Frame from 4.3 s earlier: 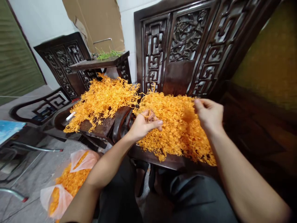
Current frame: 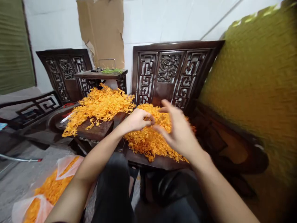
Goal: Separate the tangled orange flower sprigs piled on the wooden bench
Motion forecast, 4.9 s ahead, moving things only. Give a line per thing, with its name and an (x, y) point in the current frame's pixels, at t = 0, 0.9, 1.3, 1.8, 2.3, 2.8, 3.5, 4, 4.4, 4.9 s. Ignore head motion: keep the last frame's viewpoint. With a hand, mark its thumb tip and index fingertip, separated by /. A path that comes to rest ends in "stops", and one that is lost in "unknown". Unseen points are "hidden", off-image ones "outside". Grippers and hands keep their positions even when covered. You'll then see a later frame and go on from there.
orange flower sprig: (149, 121) (164, 130) (171, 138) (161, 134) (161, 129) (153, 132) (164, 134) (159, 142) (157, 137) (159, 134)
left hand: (152, 123)/(153, 124) (163, 126)/(161, 129) (157, 135)/(152, 138) (153, 125)/(150, 128) (159, 128)/(155, 113) (152, 116)/(152, 120) (154, 125)/(156, 123) (151, 139)/(156, 139) (157, 133)/(154, 139) (153, 132)/(147, 139)
right hand: (161, 123)/(166, 100) (168, 128)/(170, 129) (178, 123)/(182, 141) (160, 136)/(159, 136) (161, 121)/(159, 126) (148, 138)/(148, 139) (161, 132)/(159, 132) (160, 147)/(163, 150) (157, 138)/(155, 125) (166, 126)/(166, 127)

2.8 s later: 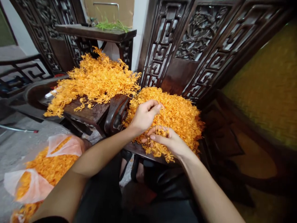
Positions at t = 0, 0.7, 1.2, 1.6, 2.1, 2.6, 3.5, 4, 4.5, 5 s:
orange flower sprig: (158, 129) (172, 132) (163, 140) (162, 134) (166, 132) (164, 130) (168, 141) (160, 136) (163, 127) (159, 123)
left hand: (161, 106)/(160, 112) (161, 118)/(163, 115) (153, 135)/(159, 134) (163, 129)/(157, 135) (158, 128)/(148, 135) (157, 130)/(145, 136) (155, 135)/(143, 139) (153, 133)/(145, 134) (152, 130)/(141, 132) (147, 121)/(139, 126)
right hand: (150, 137)/(149, 136) (168, 128)/(165, 128) (163, 147)/(166, 151) (161, 136)/(161, 118) (177, 123)/(176, 124) (169, 126)/(171, 127) (185, 101)/(181, 105) (156, 131)/(153, 131) (170, 111)/(168, 119) unknown

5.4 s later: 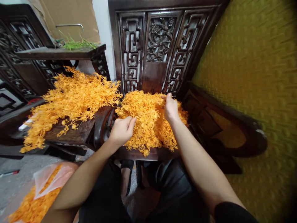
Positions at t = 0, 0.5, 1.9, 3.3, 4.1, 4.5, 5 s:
orange flower sprig: (146, 116) (144, 110) (146, 113) (142, 113) (149, 111) (151, 113) (148, 114)
left hand: (135, 119)/(132, 128) (135, 109)/(133, 119) (140, 111)/(134, 119) (136, 111)/(129, 117) (149, 114)/(143, 125) (149, 115)/(147, 125) (146, 115)/(145, 125)
right hand: (168, 91)/(161, 99) (157, 95)/(160, 85) (160, 98)/(164, 93) (174, 92)/(171, 97) (151, 103)/(149, 106) (152, 102)/(153, 109) (148, 103)/(148, 106)

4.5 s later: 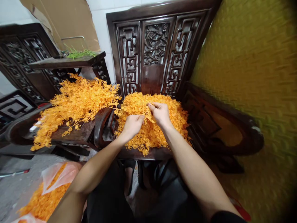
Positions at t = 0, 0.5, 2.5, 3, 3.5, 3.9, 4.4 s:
left hand: (144, 115)/(143, 125) (142, 116)/(141, 125) (150, 119)/(144, 115) (147, 117)/(140, 113) (148, 114)/(141, 111) (150, 117)/(145, 113) (148, 110)/(141, 111)
right hand: (147, 103)/(149, 110) (145, 104)/(145, 107) (149, 121)/(152, 120) (151, 112)/(148, 110) (151, 107)/(148, 106) (144, 109)/(146, 111) (156, 107)/(156, 102)

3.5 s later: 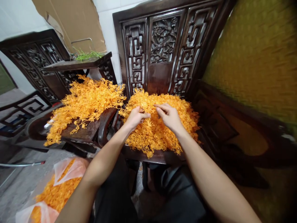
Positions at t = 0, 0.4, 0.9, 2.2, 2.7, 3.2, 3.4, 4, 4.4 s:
orange flower sprig: (148, 111) (150, 115) (146, 114) (152, 114) (153, 113) (152, 128) (153, 131) (140, 127) (145, 118)
left hand: (153, 114)/(146, 112) (155, 118)/(150, 114) (152, 111)/(146, 111) (158, 113)/(152, 111) (164, 117)/(156, 114) (165, 135)/(159, 131) (163, 140)/(158, 136) (151, 131)/(138, 133) (152, 127)/(140, 130)
right hand: (156, 108)/(154, 106) (148, 110)/(151, 112) (162, 107)/(163, 102) (160, 106)/(159, 100) (179, 112)/(176, 112) (211, 187)/(210, 180) (184, 135)/(183, 123) (167, 88)/(166, 91) (160, 91)/(158, 101)

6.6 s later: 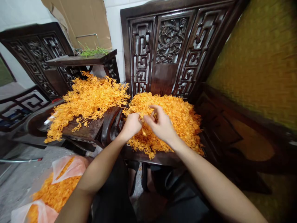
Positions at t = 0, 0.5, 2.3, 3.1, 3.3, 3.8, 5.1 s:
orange flower sprig: (145, 121) (151, 121) (151, 121) outside outside hidden hidden
left hand: (141, 120)/(142, 123) (153, 127)/(145, 130) (158, 122)/(160, 120) (173, 160)/(178, 147) outside/(149, 211) outside outside
right hand: (145, 115)/(148, 106) (152, 115)/(154, 119) (175, 92)/(170, 94) outside/(290, 175) outside (174, 206)/(189, 192) unknown

